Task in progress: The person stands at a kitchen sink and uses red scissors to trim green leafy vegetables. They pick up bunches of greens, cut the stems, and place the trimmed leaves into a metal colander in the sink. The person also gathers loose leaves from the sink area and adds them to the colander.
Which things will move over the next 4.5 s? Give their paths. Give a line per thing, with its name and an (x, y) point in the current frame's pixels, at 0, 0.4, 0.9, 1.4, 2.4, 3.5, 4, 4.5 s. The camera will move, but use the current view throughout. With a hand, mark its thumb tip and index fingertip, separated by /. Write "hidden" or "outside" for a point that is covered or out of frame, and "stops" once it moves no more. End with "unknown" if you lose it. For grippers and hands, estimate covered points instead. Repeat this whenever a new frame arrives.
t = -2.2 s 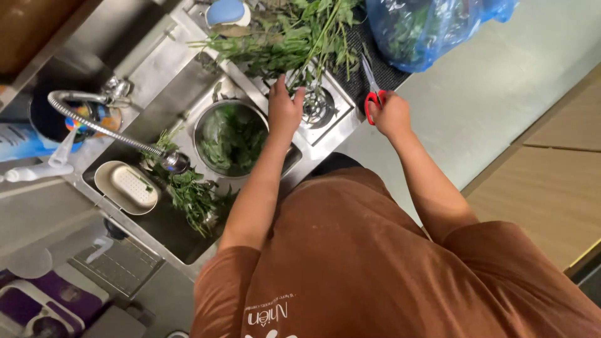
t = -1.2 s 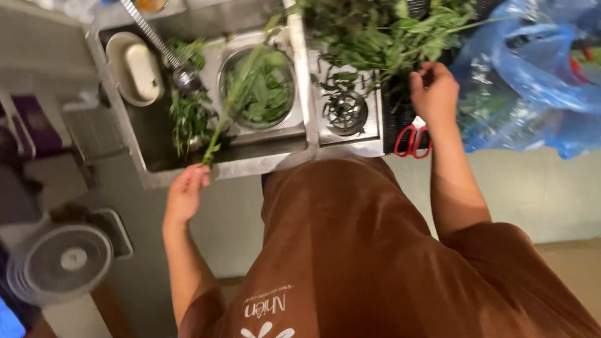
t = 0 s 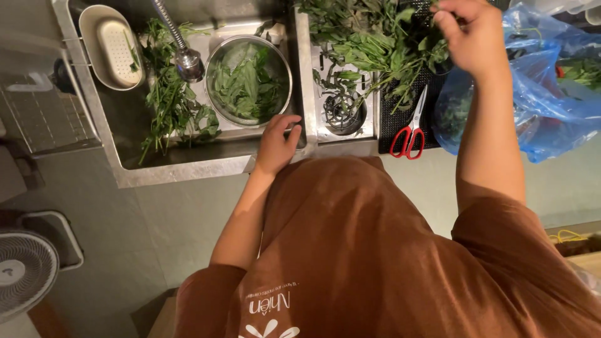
leafy green sprig: (418, 21) (442, 21) (414, 45) (386, 48) (354, 49) (274, 68) (238, 65) (252, 53)
left hand: (298, 127)/(297, 117) (339, 101)/(340, 95) (378, 73)/(385, 63) (374, 47)/(377, 50) (281, 42)/(289, 39) (245, 57)/(246, 42) (236, 21)/(241, 36) (248, 58)/(242, 38)
right hand: (440, 16)/(437, 9) outside (447, 43)/(444, 31) (409, 70)/(415, 47) (415, 49)/(407, 34) (287, 68)/(284, 58) (321, 45)/(318, 38) (295, 64)/(293, 50)

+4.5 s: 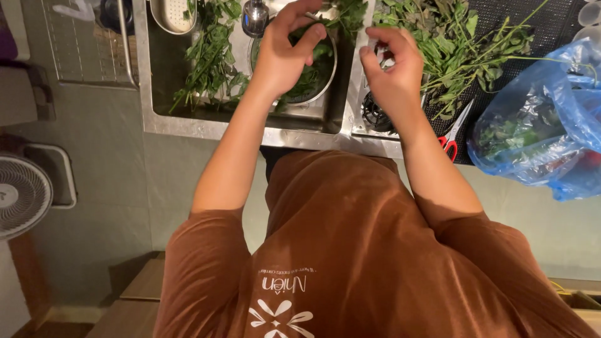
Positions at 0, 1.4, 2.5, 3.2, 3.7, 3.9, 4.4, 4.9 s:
red-handled scissors: (451, 136) (435, 135) (295, 119) (291, 104) (278, 114) (279, 114) (286, 117) (289, 111)
leafy green sprig: (324, 23) (283, 58) (260, 65) (252, 74) (246, 82) stops
left hand: (319, 28)/(318, 4) (268, 71)/(267, 69) (258, 74)/(256, 73) (252, 70)/(252, 68) (255, 68)/(254, 63) (258, 71)/(256, 69) stops
right hand: (365, 48)/(368, 33) (423, 138)/(430, 140) (299, 130)/(284, 130) (286, 111)/(279, 117) (277, 121)/(265, 128) (276, 121)/(265, 126) (288, 124)/(270, 132) (282, 118)/(273, 124)

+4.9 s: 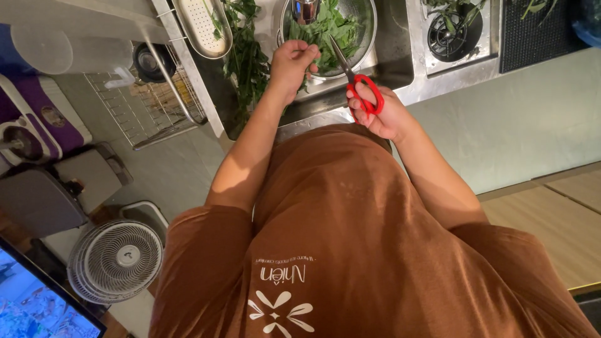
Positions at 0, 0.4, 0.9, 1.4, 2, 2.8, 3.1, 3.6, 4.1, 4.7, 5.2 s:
red-handled scissors: (351, 78) (365, 78) (470, 74) (540, 24) (491, 51) stops
leafy green sprig: (306, 66) (249, 52) hidden hidden hidden hidden hidden hidden hidden hidden hidden
pair of bare green stems: hidden hidden hidden outside outside (458, 9) (358, 42) (255, 92) (189, 133) (198, 62) hidden
left hand: (316, 48)/(311, 50) (265, 52)/(253, 39) outside outside outside (409, 51)/(416, 43) (384, 76)/(360, 43) (264, 101)/(270, 102) (208, 138)/(212, 139) (205, 77)/(192, 70) (346, 65)/(328, 43)
right hand: (361, 83)/(352, 94) (374, 83)/(366, 93) (482, 79)/(490, 80) (557, 30)/(579, 22) outside outside (359, 36)/(346, 31) (355, 68)/(348, 56) (396, 80)/(392, 75) (414, 81)/(413, 73) (458, 4)/outside

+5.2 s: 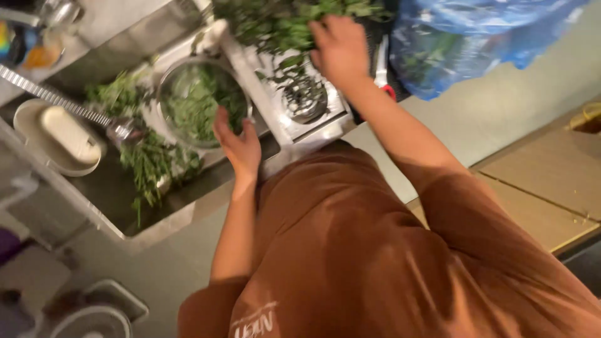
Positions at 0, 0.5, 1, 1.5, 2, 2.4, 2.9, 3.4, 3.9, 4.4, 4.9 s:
large bundle of leafy greens: (291, 21) (294, 0) (323, 13) (335, 38) (336, 40) (336, 31) (338, 14) (338, 26) stops
small bunch of leafy sprigs: hidden hidden hidden hidden hidden hidden outside outside (351, 1) (270, 32) (233, 65)
left hand: (243, 124)/(217, 111) (292, 78)/(289, 71) (331, 20)/(327, 21) (260, 43)/(270, 49) (239, 52)/(245, 59) (265, 58)/(242, 49) (319, 28)/outside outside (299, 20)/(304, 8) (254, 52)/(261, 35) (224, 74)/(227, 57)
right hand: (316, 52)/(316, 33) (342, 13)/outside (352, 37)/(352, 25) unknown

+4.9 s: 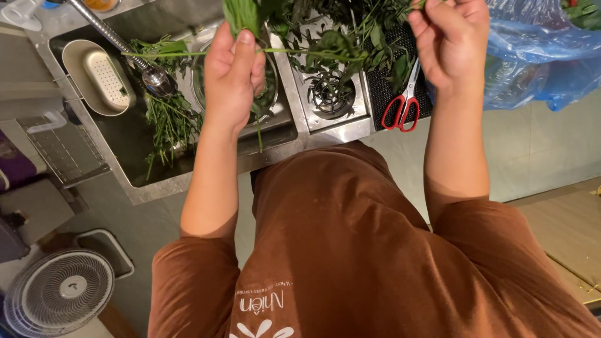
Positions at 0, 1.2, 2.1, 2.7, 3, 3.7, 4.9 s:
small bunch of leafy sprigs: (258, 28) (146, 131) (233, 120) (216, 105) (210, 109) (218, 122) (229, 131)
left hand: (247, 34)/(254, 19) (119, 145)/(128, 152) (218, 124)/(205, 110) (202, 119)/(200, 108) (203, 126)/(201, 114) (203, 134)/(202, 123) (215, 147)/(218, 137)
right hand: outside (223, 119)/(207, 69) (280, 119)/(252, 122) (299, 97)/(297, 92) (299, 88)/(292, 89) (298, 103)/(291, 96) (291, 108)/(290, 103)

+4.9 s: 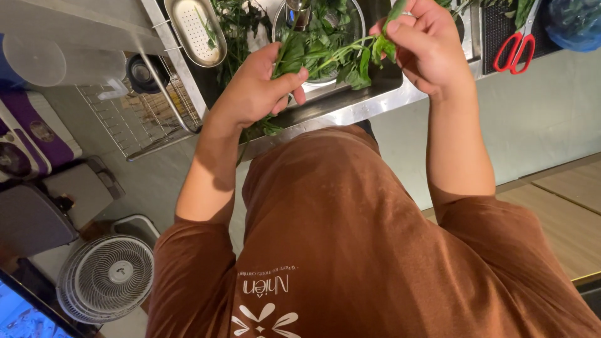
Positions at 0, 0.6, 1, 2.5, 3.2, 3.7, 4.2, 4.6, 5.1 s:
red-handled scissors: (524, 32) (524, 32) (524, 32) (504, 34) (373, 106) (316, 106) (305, 68) (401, 68) (480, 33)
small bunch of leafy sprigs: (319, 56) (318, 56) (313, 57) (304, 34) (266, 54) (266, 67) (271, 55) (265, 68) (280, 64)
left hand: (305, 74)/(305, 65) (308, 72)/(305, 56) (306, 76)/(297, 63) (299, 55)/(291, 36) (267, 78)/(252, 62) (270, 93)/(257, 80) (268, 68)/(256, 55) (270, 89)/(269, 77) (276, 103)/(285, 86)
right hand: (392, 26)/(393, 19) (382, 24)/(382, 11) (374, 40)/(376, 22) (487, 60)/(511, 49) (356, 133)/(357, 114) (330, 119)/(315, 121) (306, 81)/(308, 88) (393, 73)/(390, 77) (435, 41)/(448, 34)

